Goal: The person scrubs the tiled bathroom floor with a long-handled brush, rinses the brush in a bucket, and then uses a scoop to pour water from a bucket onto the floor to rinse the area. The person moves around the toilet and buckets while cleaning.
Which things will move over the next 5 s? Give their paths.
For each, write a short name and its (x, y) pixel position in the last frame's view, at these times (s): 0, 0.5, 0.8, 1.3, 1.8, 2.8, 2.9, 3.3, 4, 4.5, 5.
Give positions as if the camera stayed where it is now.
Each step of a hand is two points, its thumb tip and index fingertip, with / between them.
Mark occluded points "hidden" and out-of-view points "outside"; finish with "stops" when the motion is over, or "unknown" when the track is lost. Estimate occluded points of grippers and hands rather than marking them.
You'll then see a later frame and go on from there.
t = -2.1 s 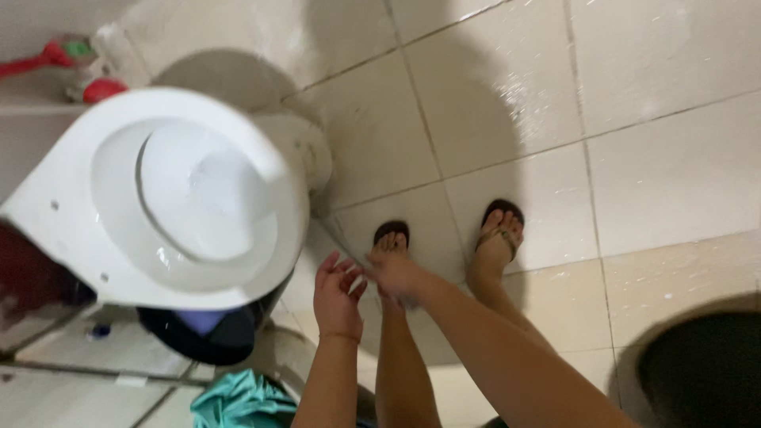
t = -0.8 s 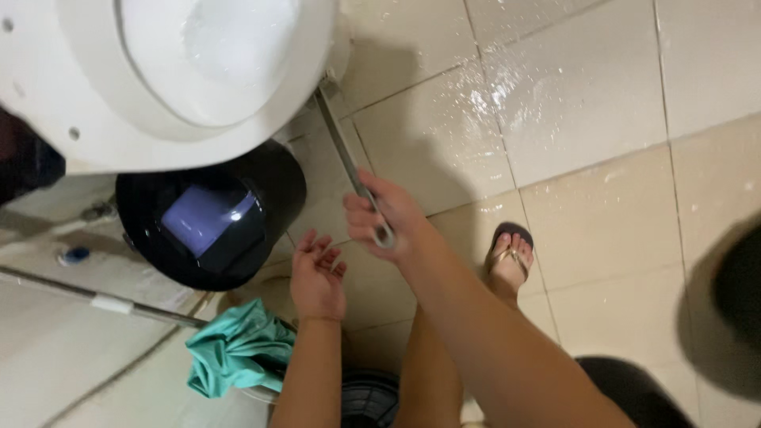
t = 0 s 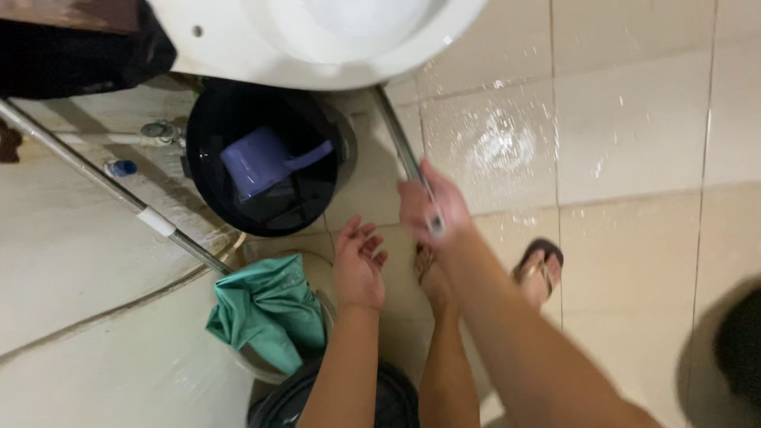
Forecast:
grey long-handled scrub brush: (402, 145) (391, 136) (414, 124) (368, 139) (440, 120) (548, 48) (565, 38) outside outside outside outside
left hand: (359, 237)/(358, 218) (343, 256)/(341, 236) (343, 254)/(342, 233) (343, 249)/(341, 229) (364, 237)/(363, 216) (560, 68)/(581, 81) (568, 56)/(591, 69) outside outside outside outside
right hand: (426, 155)/(427, 185) (418, 149)/(410, 160) (432, 128)/(429, 146) (391, 141)/(386, 156) (442, 126)/(437, 131) (577, 66)/(555, 84) (599, 46)/(572, 64) outside outside outside outside

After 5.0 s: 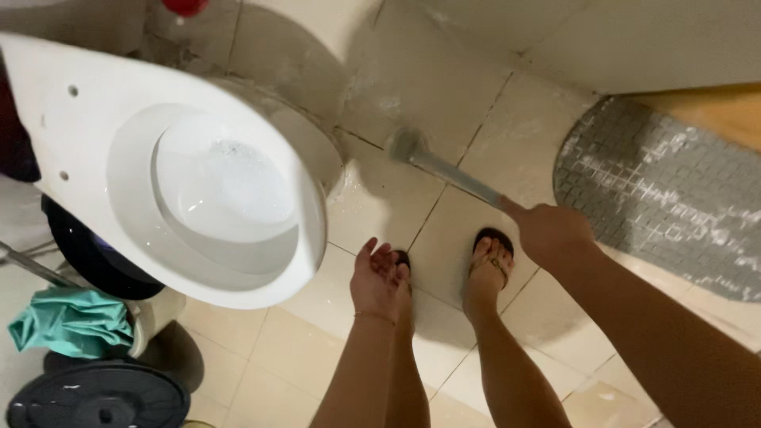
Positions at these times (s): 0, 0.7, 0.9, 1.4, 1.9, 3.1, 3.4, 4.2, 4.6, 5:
grey long-handled scrub brush: (461, 180) (520, 160) (449, 124) (529, 162) (546, 200) (441, 257) (427, 308) (333, 322) (264, 331) (263, 367)
left hand: (364, 250)/(376, 242) (356, 229)/(375, 220) (361, 238)/(380, 231) (388, 248)/(408, 241) (405, 253)/(421, 248) (395, 325)/(397, 325) (344, 359)/(348, 354) (303, 413)/(311, 406) (285, 419)/(292, 410) outside
right hand: (463, 244)/(449, 216) (550, 232)/(551, 199) (474, 200)/(479, 171) (528, 234)/(537, 207) (553, 270)/(562, 241) (476, 309)/(469, 274) (479, 362)/(471, 327) (372, 345)/(362, 320) (297, 342)/(287, 324) (285, 377)/(278, 357)

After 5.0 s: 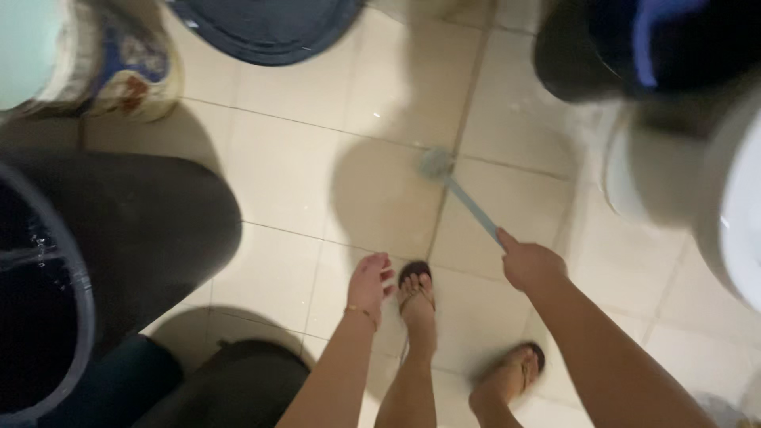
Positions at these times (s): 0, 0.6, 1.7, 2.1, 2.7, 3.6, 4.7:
grey long-handled scrub brush: (472, 208) (348, 200) (271, 170) (253, 165) outside outside outside
left hand: (381, 256)/(386, 256) (344, 235)/(358, 243) (293, 196)/(303, 201) (289, 189)/(300, 184) (347, 20)/(365, 16) outside outside
right hand: (505, 256)/(500, 228) (374, 240)/(373, 212) (284, 183)/(296, 176) (265, 183)/(286, 209) outside outside outside

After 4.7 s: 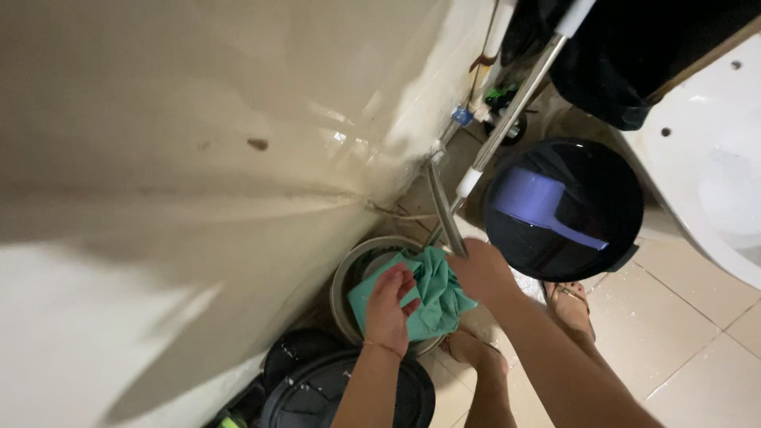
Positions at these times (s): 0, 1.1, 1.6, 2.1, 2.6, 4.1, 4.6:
grey long-handled scrub brush: (444, 208) (501, 199) (467, 184) (441, 182) (416, 230) (441, 247) (437, 248)
left hand: (394, 278)/(402, 270) (417, 265)/(426, 257) (413, 263)/(420, 254) (397, 268)/(406, 262) (382, 288)/(388, 281) (405, 279)/(412, 272) (396, 296)/(402, 288)
right hand: (449, 252)/(462, 254) (527, 284)/(533, 277) (473, 246)/(484, 246) (447, 220)/(450, 220) (419, 236)/(421, 241) (457, 279)/(455, 282) (451, 266)/(451, 270)

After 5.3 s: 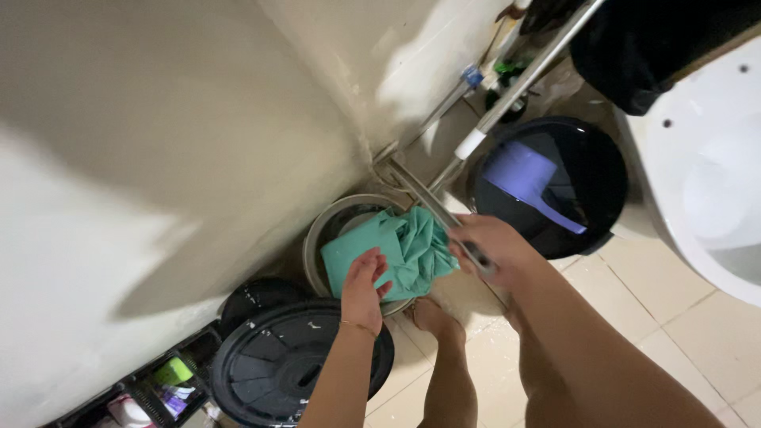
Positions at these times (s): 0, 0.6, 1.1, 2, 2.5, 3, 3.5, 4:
grey long-handled scrub brush: (435, 207) (421, 195) (486, 236) (410, 263) (415, 264) (411, 269) (409, 257) (393, 259)
left hand: (370, 260)/(377, 251) (377, 265)/(384, 256) (384, 304)/(385, 296) (404, 308)/(403, 302) (406, 297)/(406, 294) (422, 307)/(422, 307) (428, 334)/(423, 332) (375, 350)/(371, 334)
right hand: (453, 232)/(450, 232) (428, 209)/(430, 213) (528, 291)/(515, 284) (466, 335)/(462, 327) (462, 330)/(462, 325) (460, 334)/(460, 331) (439, 284)/(445, 290) (431, 271)/(431, 280)

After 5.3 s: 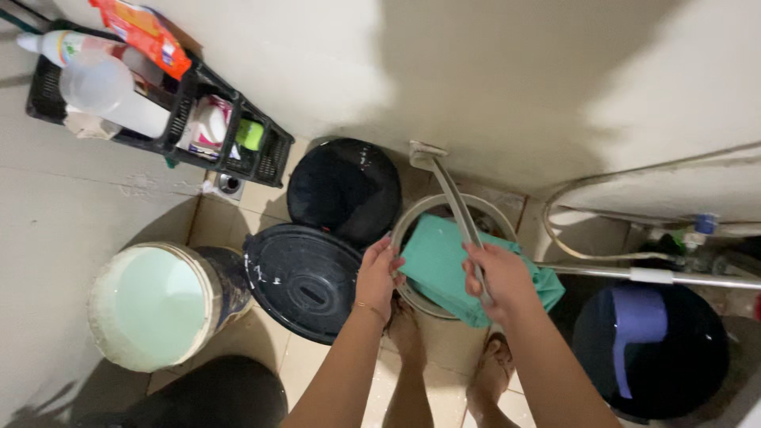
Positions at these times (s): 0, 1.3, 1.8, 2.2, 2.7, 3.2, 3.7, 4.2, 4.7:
grey long-handled scrub brush: (460, 218) (542, 227) (601, 262) (584, 253) (617, 252) (693, 297) (655, 282) (630, 278) (585, 252)
left hand: (390, 247)/(391, 239) (391, 228)/(395, 220) (451, 242)/(453, 233) (528, 233)/(528, 221) (558, 258)/(558, 245) (569, 265)/(565, 251) (560, 269)/(559, 255) (542, 267)/(541, 253) (520, 263)/(519, 250)
right hand: (471, 238)/(466, 249) (566, 269)/(554, 273) (610, 314)/(594, 312) (584, 274)/(579, 285) (612, 285)/(605, 291) (694, 353)/(681, 354) (649, 325)/(640, 331) (624, 326)/(614, 333) (579, 271)/(573, 275)

